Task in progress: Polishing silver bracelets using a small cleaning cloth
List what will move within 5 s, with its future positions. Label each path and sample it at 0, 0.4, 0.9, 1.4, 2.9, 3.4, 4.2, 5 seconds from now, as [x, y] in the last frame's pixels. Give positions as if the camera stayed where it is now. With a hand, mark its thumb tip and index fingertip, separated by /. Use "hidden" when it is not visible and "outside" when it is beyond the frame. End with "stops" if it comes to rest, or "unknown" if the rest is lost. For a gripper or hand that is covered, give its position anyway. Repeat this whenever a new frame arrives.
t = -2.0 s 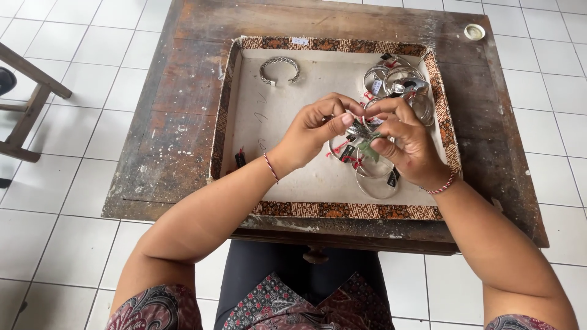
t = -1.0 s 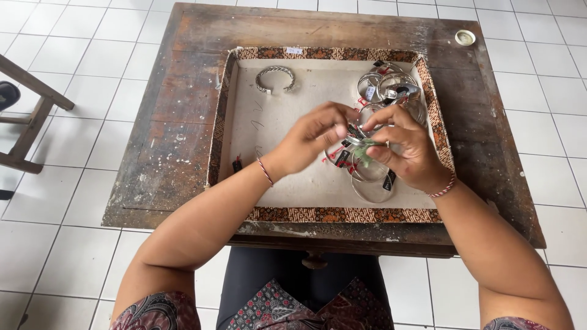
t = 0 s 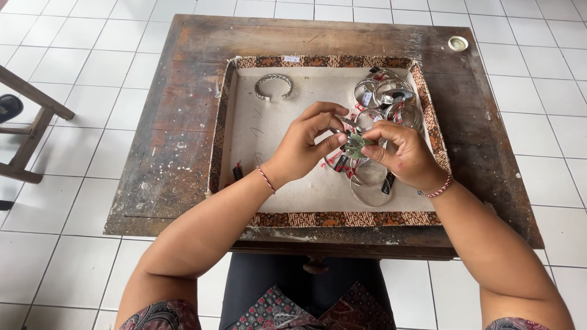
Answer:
green polishing cloth: [355, 146] [359, 153] [362, 153] [360, 153] [386, 122] [363, 134] [365, 145] [388, 122]
wide silver bangle: [349, 128] [355, 139] [354, 140] [353, 140] [355, 139] [346, 129] [347, 138] [356, 145]
left hand: [346, 136]/[343, 133] [351, 143]/[349, 140] [351, 141]/[349, 140] [348, 135]/[347, 140] [343, 132]/[346, 136] [347, 134]/[346, 140] [346, 137]/[342, 144] [344, 135]/[340, 146]
right hand: [362, 146]/[364, 147] [361, 153]/[372, 160] [366, 148]/[377, 158] [361, 156]/[370, 158] [390, 115]/[386, 130] [358, 143]/[374, 130] [360, 151]/[362, 151] [408, 107]/[392, 103]

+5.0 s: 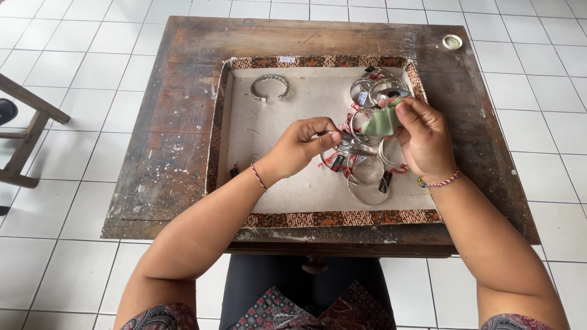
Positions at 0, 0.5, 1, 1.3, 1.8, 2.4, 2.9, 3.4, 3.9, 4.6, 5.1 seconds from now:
green polishing cloth: [382, 121] [362, 140] [352, 155] [373, 155] [361, 163] [356, 164] [352, 165] [351, 163] [354, 165] [357, 162] [348, 168]
wide silver bangle: [351, 144] [345, 133] [348, 136] [348, 134] [354, 140] [357, 136] [355, 134] [350, 144] [351, 137] stops
left hand: [339, 134]/[336, 145] [332, 122]/[331, 135] [341, 134]/[338, 140] [330, 120]/[330, 135] [344, 141]/[337, 160] [350, 147]/[345, 159] [353, 144]/[338, 157] [347, 142]/[329, 160] [347, 137]/[340, 155] [333, 129]/[320, 152] [350, 141]/[333, 158]
right hand: [403, 105]/[387, 102] [384, 127]/[371, 112] [349, 149]/[353, 149] [376, 140]/[375, 149] [357, 154]/[361, 160] [348, 155]/[358, 162] [350, 155]/[357, 163] [351, 160]/[359, 165] [348, 155]/[358, 159] [355, 152]/[361, 158] [343, 160]/[354, 164]

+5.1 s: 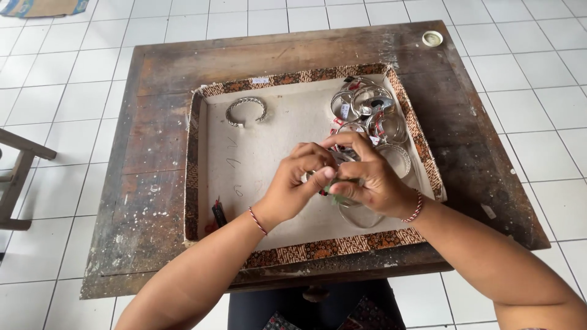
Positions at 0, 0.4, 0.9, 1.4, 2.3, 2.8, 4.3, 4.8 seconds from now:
green polishing cloth: [338, 197] [339, 195] [344, 198] [348, 197] [348, 199] [347, 190] [327, 194] [330, 188]
wide silver bangle: [338, 161] [336, 166] [336, 165] [337, 170] [334, 168] [334, 167] [331, 174] [326, 172]
left hand: [335, 169]/[320, 188] [336, 170]/[319, 189] [332, 171]/[315, 190] [333, 171]/[320, 188] [327, 164]/[313, 190] [334, 171]/[326, 182] [333, 173]/[318, 184] [319, 160]/[315, 174]
right hand: [331, 190]/[344, 191] [333, 190]/[346, 191] [337, 189]/[348, 192] [338, 185]/[350, 189] [336, 188]/[351, 192] [344, 179]/[352, 189] [331, 195]/[333, 190] [334, 191]/[344, 185]

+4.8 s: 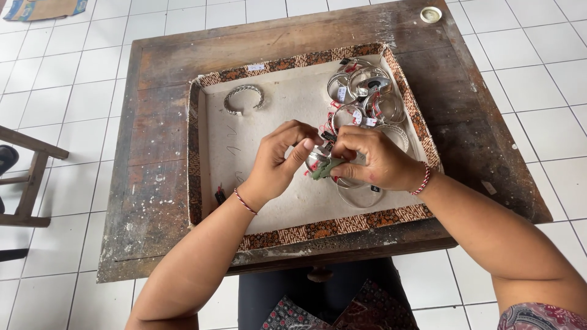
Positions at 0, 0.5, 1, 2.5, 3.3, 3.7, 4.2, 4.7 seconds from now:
green polishing cloth: [326, 168] [326, 165] [328, 166] [325, 157] [336, 154] [333, 151] [335, 147] [338, 144]
wide silver bangle: [321, 151] [322, 154] [322, 154] [316, 150] [326, 152] [328, 151] [329, 154] [333, 156]
right hand: [329, 170]/[340, 164] [334, 164]/[338, 167] [331, 174]/[333, 166] [335, 164]/[337, 161] [340, 157]/[348, 157] [340, 147]/[343, 158] [345, 137]/[346, 153] [346, 136]/[348, 154]

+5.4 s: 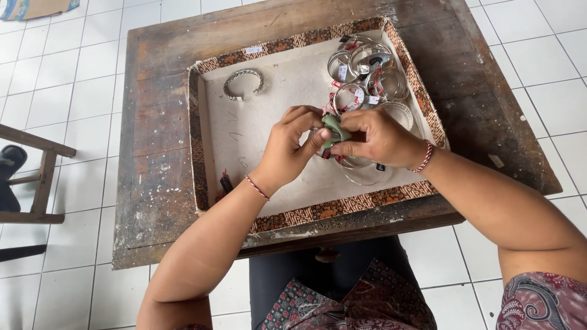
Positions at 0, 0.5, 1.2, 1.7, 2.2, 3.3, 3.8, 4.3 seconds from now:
green polishing cloth: [335, 130] [338, 123] [351, 90] [347, 114] [337, 137] [330, 124] [332, 125] [340, 124]
wide silver bangle: [327, 133] [328, 129] [316, 91] [324, 101] [316, 137] [321, 137] [326, 137] [326, 137]
left hand: [328, 127]/[322, 133] [329, 131]/[326, 146] [319, 119]/[325, 128] [336, 138]/[330, 140] [324, 123]/[320, 117] [315, 120]/[307, 144] [321, 121]/[311, 148] [320, 122]/[315, 147]
right hand: [330, 144]/[331, 144] [340, 119]/[335, 114] [357, 94]/[357, 92] [342, 118]/[338, 123] [334, 149]/[331, 158] [337, 131]/[343, 139] [336, 129]/[343, 142] [338, 124]/[334, 136]

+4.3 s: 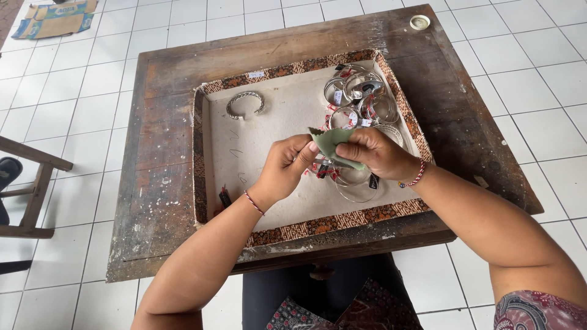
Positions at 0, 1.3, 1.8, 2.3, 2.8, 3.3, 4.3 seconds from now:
green polishing cloth: [336, 145] [332, 146] [331, 146] [333, 146] [333, 144] [368, 101] [372, 107]
wide silver bangle: [322, 156] [323, 159] [323, 158] [324, 154] [318, 148] [241, 109] [248, 113]
thin silver bangle with black tag and red string: [322, 167] [322, 167] [322, 167] [322, 167] [322, 167] [322, 167] [322, 152]
left hand: [317, 142]/[312, 165] [312, 139]/[314, 158] [309, 138]/[311, 158] [317, 143]/[317, 164] [305, 132]/[308, 146] [255, 128]/[250, 123] [315, 182]/[318, 167]
right hand: [334, 144]/[329, 155] [335, 150]/[331, 153] [337, 151]/[334, 153] [338, 151]/[331, 150] [331, 148]/[322, 150] [372, 105]/[370, 100] [367, 115]/[377, 108]

